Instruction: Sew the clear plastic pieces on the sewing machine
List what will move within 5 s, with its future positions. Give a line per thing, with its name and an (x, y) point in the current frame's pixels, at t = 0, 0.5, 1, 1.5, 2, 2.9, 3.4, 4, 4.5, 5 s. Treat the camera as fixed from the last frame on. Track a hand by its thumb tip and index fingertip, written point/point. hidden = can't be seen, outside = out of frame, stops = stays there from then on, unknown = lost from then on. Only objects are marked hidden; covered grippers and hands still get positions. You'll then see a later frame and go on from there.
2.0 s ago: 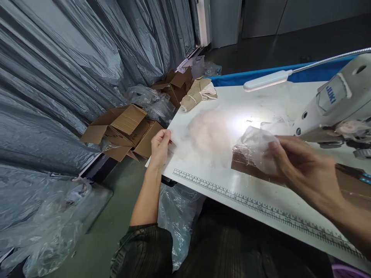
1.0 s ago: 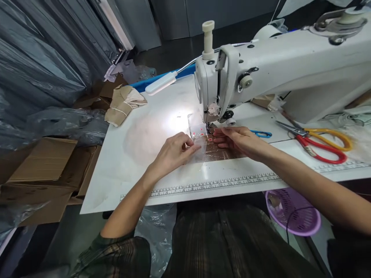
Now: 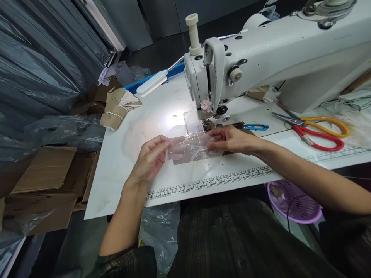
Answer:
clear plastic piece: (192, 149) (198, 147) (201, 146) (207, 146) stops
left hand: (175, 142)/(173, 149) (174, 129)/(175, 126) (184, 117)/(190, 113) (205, 150)/(209, 141) (201, 140)/(204, 130) (203, 146)/(205, 147) (203, 147)/(205, 148) stops
right hand: (203, 149)/(202, 142) (207, 140)/(207, 140) (208, 135)/(207, 139) (210, 141)/(212, 140) (211, 142)/(209, 142) (211, 142)/(205, 139) (214, 143)/(204, 139) (214, 143)/(205, 141) (218, 149)/(208, 151) (216, 149)/(207, 149)

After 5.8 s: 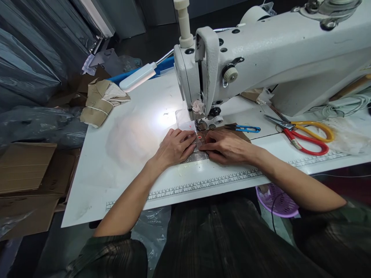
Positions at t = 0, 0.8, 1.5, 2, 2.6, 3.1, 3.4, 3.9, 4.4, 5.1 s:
left hand: (195, 146)/(197, 139) (195, 137)/(197, 131) (195, 138)/(198, 131) (195, 138)/(198, 131) (195, 141)/(197, 140) (196, 146)/(199, 146) (195, 145)/(199, 145) (195, 140)/(198, 136) (194, 144)/(196, 139) (192, 137)/(193, 132)
right hand: (208, 153)/(199, 151) (206, 144)/(200, 142) (206, 144)/(197, 141) (206, 144)/(197, 142) (207, 142)/(198, 142) (208, 142)/(197, 140) (209, 142)/(199, 142) (208, 142)/(198, 142) (208, 141)/(197, 136) (210, 139)/(199, 137)

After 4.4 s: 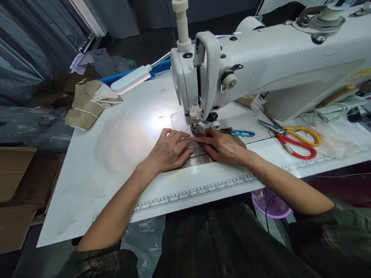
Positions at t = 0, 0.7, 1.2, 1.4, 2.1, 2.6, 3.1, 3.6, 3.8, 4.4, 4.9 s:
left hand: (191, 150)/(192, 144) (189, 142)/(189, 137) (187, 138)/(188, 130) (186, 136)/(187, 129) (190, 151)/(192, 153) (192, 154)/(193, 154) stops
right hand: (205, 145)/(194, 140) (206, 143)/(195, 142) (207, 144)/(195, 141) (207, 144)/(195, 141) (203, 146)/(193, 139) (202, 148)/(191, 143) (204, 147)/(192, 144) (204, 147)/(193, 143) (205, 148)/(194, 147) (211, 141)/(200, 139) (208, 151)/(195, 149)

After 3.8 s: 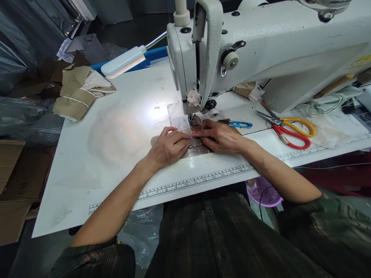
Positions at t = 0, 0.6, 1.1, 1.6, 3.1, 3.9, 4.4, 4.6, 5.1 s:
left hand: (188, 143)/(191, 146) (189, 144)/(190, 146) (188, 144)/(190, 146) (181, 134)/(182, 133) (187, 133)/(190, 127) (188, 133)/(191, 126) (188, 140)/(191, 139) stops
right hand: (202, 139)/(191, 138) (208, 131)/(197, 130) (205, 142)/(192, 140) (203, 145)/(193, 145) (200, 141)/(192, 138) stops

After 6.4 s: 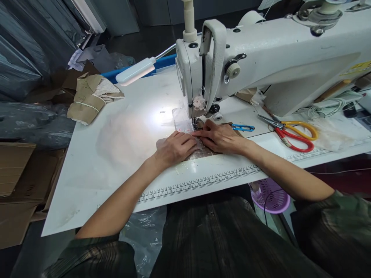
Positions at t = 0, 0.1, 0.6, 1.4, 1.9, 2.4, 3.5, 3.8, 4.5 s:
left hand: (197, 148)/(195, 147) (196, 146)/(195, 147) (194, 139)/(195, 140) (195, 140)/(196, 141) (194, 143)/(196, 144) (192, 142)/(194, 145) (192, 144)/(194, 145) (186, 137)/(188, 137) (191, 139)/(194, 134)
right hand: (201, 140)/(192, 134) (203, 138)/(194, 132) (206, 137)/(195, 133) (207, 136)/(196, 132) (204, 140)/(194, 134) (204, 139)/(194, 133) (205, 145)/(196, 146) stops

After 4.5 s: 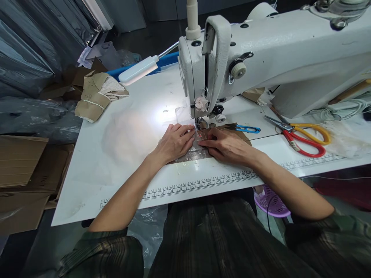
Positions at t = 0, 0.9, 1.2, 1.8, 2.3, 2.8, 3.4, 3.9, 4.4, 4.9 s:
clear plastic piece: (195, 141) (196, 138) (196, 136) (197, 137) (196, 137) (197, 139) (197, 137) (196, 133) (196, 131) (195, 129)
left hand: (193, 140)/(197, 135) (195, 137)/(198, 130) (195, 137)/(198, 130) (196, 136)/(197, 129) (193, 136)/(194, 132) (195, 146)/(197, 146) (196, 147)/(198, 147) (194, 147)/(196, 145) (194, 144)/(198, 139) (197, 142)/(197, 133)
right hand: (209, 147)/(199, 147) (208, 144)/(198, 139) (208, 144)/(198, 139) (207, 143)/(198, 139) (208, 143)/(198, 139) (208, 143)/(197, 138) (207, 143)/(198, 138) (207, 143)/(198, 136) (205, 140)/(198, 134) (205, 138)/(200, 133)

